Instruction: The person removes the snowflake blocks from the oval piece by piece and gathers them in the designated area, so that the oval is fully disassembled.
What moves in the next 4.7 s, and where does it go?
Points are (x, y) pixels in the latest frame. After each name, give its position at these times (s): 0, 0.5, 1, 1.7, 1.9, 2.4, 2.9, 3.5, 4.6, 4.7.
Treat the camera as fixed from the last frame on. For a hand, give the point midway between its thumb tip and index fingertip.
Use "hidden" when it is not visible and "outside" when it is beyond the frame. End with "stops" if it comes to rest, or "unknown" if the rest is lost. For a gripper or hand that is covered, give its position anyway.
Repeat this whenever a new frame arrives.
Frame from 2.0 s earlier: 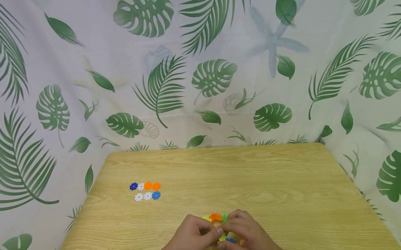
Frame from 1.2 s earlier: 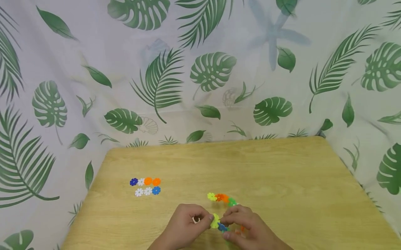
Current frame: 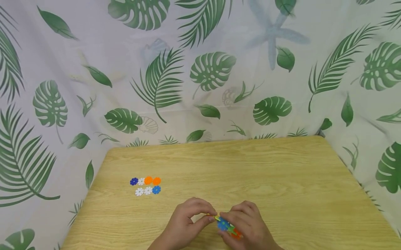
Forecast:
chain of interlocked multicolored snowflake blocks: (231, 228) (223, 220) (235, 220) (234, 220) (234, 220) (233, 220) (234, 220) (233, 221) stops
yellow snowflake block: (216, 217) (204, 211) (180, 197) (164, 191) (157, 190) (144, 188) (134, 191) (128, 193) stops
blue snowflake block: (223, 224) (229, 218) (242, 212) (240, 214) stops
green snowflake block: (231, 228) (237, 221) (251, 217) (249, 220) (249, 219) (248, 220) (248, 220) (248, 220) stops
orange snowflake block: (237, 234) (242, 227) (253, 224) (252, 224) stops
left hand: (221, 209) (210, 203) (186, 191) (170, 186) (163, 185) (149, 184) (142, 187) stops
right hand: (224, 216) (229, 211) (240, 205) (239, 207) stops

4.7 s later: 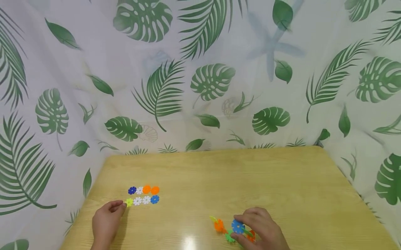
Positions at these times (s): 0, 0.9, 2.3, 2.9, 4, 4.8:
chain of interlocked multicolored snowflake blocks: (233, 234) (221, 240) (217, 226) (220, 221) (231, 217) (232, 216)
blue snowflake block: (238, 226) (221, 230) (215, 233) (217, 235) (178, 218) (164, 213)
green snowflake block: (247, 233) (234, 236) (224, 239) (226, 239) (236, 234) (235, 235)
orange snowflake block: (250, 237) (237, 241) (231, 238) (232, 238) (243, 234) (242, 234)
left hand: (137, 196) (209, 209) (219, 221) (219, 224) (185, 206) (170, 205)
right hand: (236, 218) (223, 223) (222, 229) (224, 228) (233, 224) (232, 225)

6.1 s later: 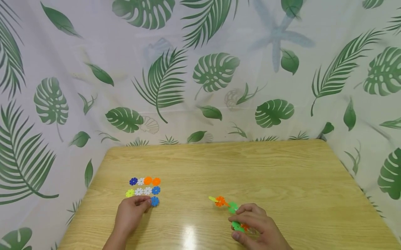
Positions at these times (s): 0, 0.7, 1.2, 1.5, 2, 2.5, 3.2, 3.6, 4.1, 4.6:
chain of interlocked multicolored snowflake blocks: (234, 210) (232, 211) (233, 213) (233, 217) (231, 226) (230, 231) stops
green snowflake block: (238, 227) (236, 227) (237, 228) (236, 229) (230, 231) (225, 234) (223, 233) (219, 224) stops
orange snowflake block: (245, 226) (243, 227) (244, 228) (244, 229) (239, 233) (235, 235) (232, 234) (226, 229) stops
left hand: (162, 194) (161, 192) (164, 194) (175, 197) (206, 211) (225, 223) (224, 221) (220, 215) stops
right hand: (234, 217) (233, 218) (233, 218) (232, 219) (227, 222) (223, 226) (222, 225) (223, 220) stops

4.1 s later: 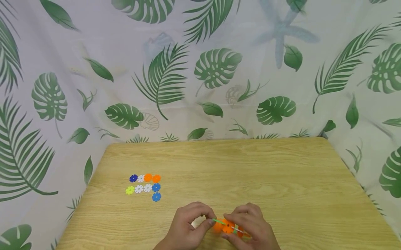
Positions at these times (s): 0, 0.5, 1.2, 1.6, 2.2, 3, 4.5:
chain of interlocked multicolored snowflake blocks: (231, 228) (231, 230) (241, 222) stops
green snowflake block: (219, 222) (218, 223) (186, 199) (178, 198) (164, 194) (150, 191) (147, 196)
orange snowflake block: (228, 226) (228, 227) (243, 218) stops
left hand: (220, 212) (219, 213) (190, 194) (182, 193) (171, 190) (158, 187) (154, 192)
right hand: (227, 217) (227, 218) (241, 210) stops

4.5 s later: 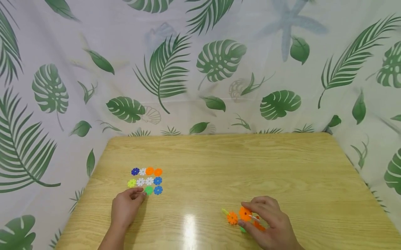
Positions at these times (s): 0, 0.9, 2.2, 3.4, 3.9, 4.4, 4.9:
chain of interlocked multicolored snowflake blocks: (243, 219) (237, 221) (232, 228) (237, 233) (245, 230) (245, 233) (245, 235)
orange snowflake block: (246, 214) (239, 215) (228, 218) (222, 211) (207, 200) (189, 193) (174, 190)
left hand: (155, 186) (188, 189) (229, 214) (224, 205) (211, 197) (195, 190) (180, 186)
right hand: (244, 206) (238, 208) (229, 212) (233, 206) (246, 196) (244, 199) (244, 200)

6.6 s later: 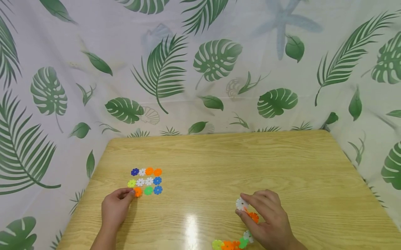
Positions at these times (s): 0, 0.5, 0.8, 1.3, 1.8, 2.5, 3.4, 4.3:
chain of interlocked multicolored snowflake blocks: (244, 231) (244, 232) (244, 231) (242, 231) (241, 232) (240, 226) (236, 225) (227, 226)
left hand: (146, 185) (146, 186) (146, 185) (157, 184) (179, 182) (196, 190) (217, 200) (222, 200)
right hand: (241, 197) (242, 198) (242, 198) (240, 198) (239, 199) (234, 200) (225, 207) (223, 204)

